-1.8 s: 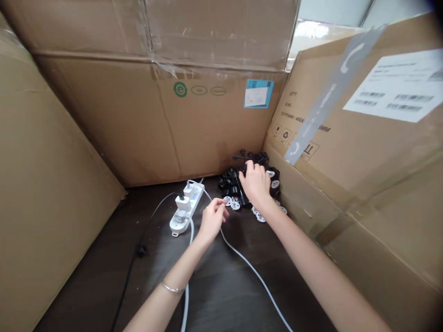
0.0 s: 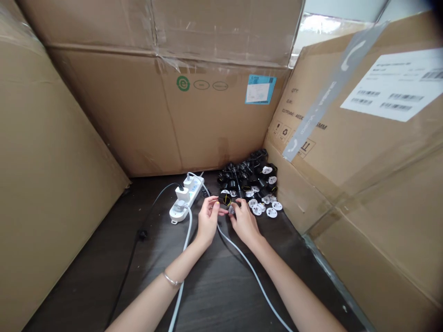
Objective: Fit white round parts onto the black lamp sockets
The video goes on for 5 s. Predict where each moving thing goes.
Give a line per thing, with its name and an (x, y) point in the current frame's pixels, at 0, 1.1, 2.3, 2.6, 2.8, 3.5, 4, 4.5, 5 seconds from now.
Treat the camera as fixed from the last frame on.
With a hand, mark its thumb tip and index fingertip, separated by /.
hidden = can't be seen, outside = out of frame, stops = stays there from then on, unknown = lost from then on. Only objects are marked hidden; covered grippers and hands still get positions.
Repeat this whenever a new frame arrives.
black three-headed miniature lamp: (225, 197) (222, 201) (220, 205) (220, 205) (222, 203) (219, 205) (222, 204) stops
white round part: (232, 210) (229, 204) (230, 205) (230, 205) (229, 204) (225, 203) (227, 206) stops
left hand: (218, 202)/(217, 199) (221, 203)/(217, 195) (222, 205)/(222, 197) (223, 206)/(222, 198) (227, 208)/(223, 197) (227, 209)/(221, 197) (228, 211)/(224, 198) (229, 212)/(227, 198) (231, 213)/(228, 199)
right hand: (232, 213)/(230, 204) (229, 211)/(232, 201) (231, 210)/(228, 201) (230, 210)/(229, 201) (231, 210)/(229, 200) (233, 207)/(231, 197) stops

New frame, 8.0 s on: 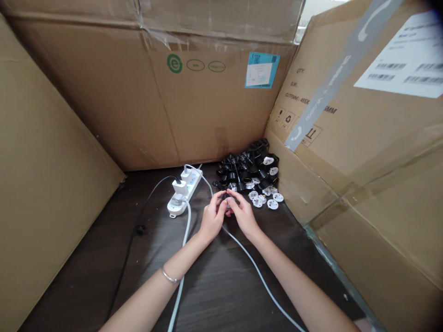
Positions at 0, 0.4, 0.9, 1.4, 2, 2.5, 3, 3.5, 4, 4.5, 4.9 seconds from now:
right hand: (229, 199)/(227, 191) (227, 199)/(226, 196) (228, 200)/(226, 195) (230, 199)/(226, 195) (231, 199)/(227, 196) (229, 202)/(225, 196) (228, 204)/(226, 196) (229, 206)/(226, 197) stops

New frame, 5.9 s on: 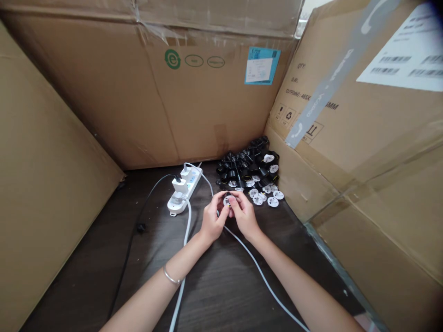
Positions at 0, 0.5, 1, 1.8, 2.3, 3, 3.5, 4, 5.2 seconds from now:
black three-headed miniature lamp: (227, 196) (227, 196) (226, 195) (224, 195) (225, 197) (220, 184) (189, 145) (117, 171) (127, 182)
left hand: (228, 206)/(227, 194) (229, 207)/(226, 194) (226, 204)/(225, 193) (223, 199)/(225, 193) (223, 201)/(225, 195) (217, 193)/(217, 188) (186, 170)/(184, 160) (124, 180)/(116, 179) (138, 192)/(122, 190)

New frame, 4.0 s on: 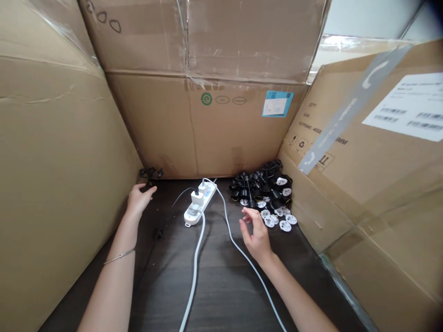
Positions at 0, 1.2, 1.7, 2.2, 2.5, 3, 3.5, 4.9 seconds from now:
black three-headed miniature lamp: (149, 179) (154, 189) (156, 189) stops
black three-headed miniature lamp: hidden hidden (264, 187) (267, 174) (247, 187) (232, 188) (234, 189) (236, 188)
white round part: hidden hidden (258, 211) (258, 211) (258, 211) (247, 212) (251, 179) (243, 182)
left hand: (154, 187)/(147, 186) (162, 199)/(149, 196) (169, 174)/(161, 168) (249, 192)/(247, 177) (248, 191)/(250, 184) (234, 189)/(234, 180) (235, 191)/(234, 182) (238, 192)/(235, 184)
right hand: (243, 223)/(244, 210) (250, 216)/(245, 207) (265, 189)/(263, 184) (268, 172)/(268, 172) (244, 188)/(243, 187) (247, 218)/(248, 215) (251, 183)/(249, 185) (246, 189)/(240, 183)

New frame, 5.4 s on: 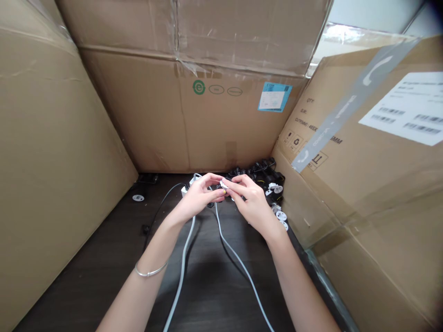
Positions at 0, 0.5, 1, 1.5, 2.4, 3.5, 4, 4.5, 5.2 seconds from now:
black three-headed miniature lamp: (219, 187) (218, 187) (224, 193) (227, 195) (228, 179) (225, 184) stops
white round part: (224, 184) (223, 183) (222, 186) (227, 188) stops
right hand: (231, 190)/(221, 181) (228, 196)/(218, 181) (234, 188)/(232, 169) (231, 190)/(226, 179) (231, 191)/(229, 174) (231, 187)/(229, 183) stops

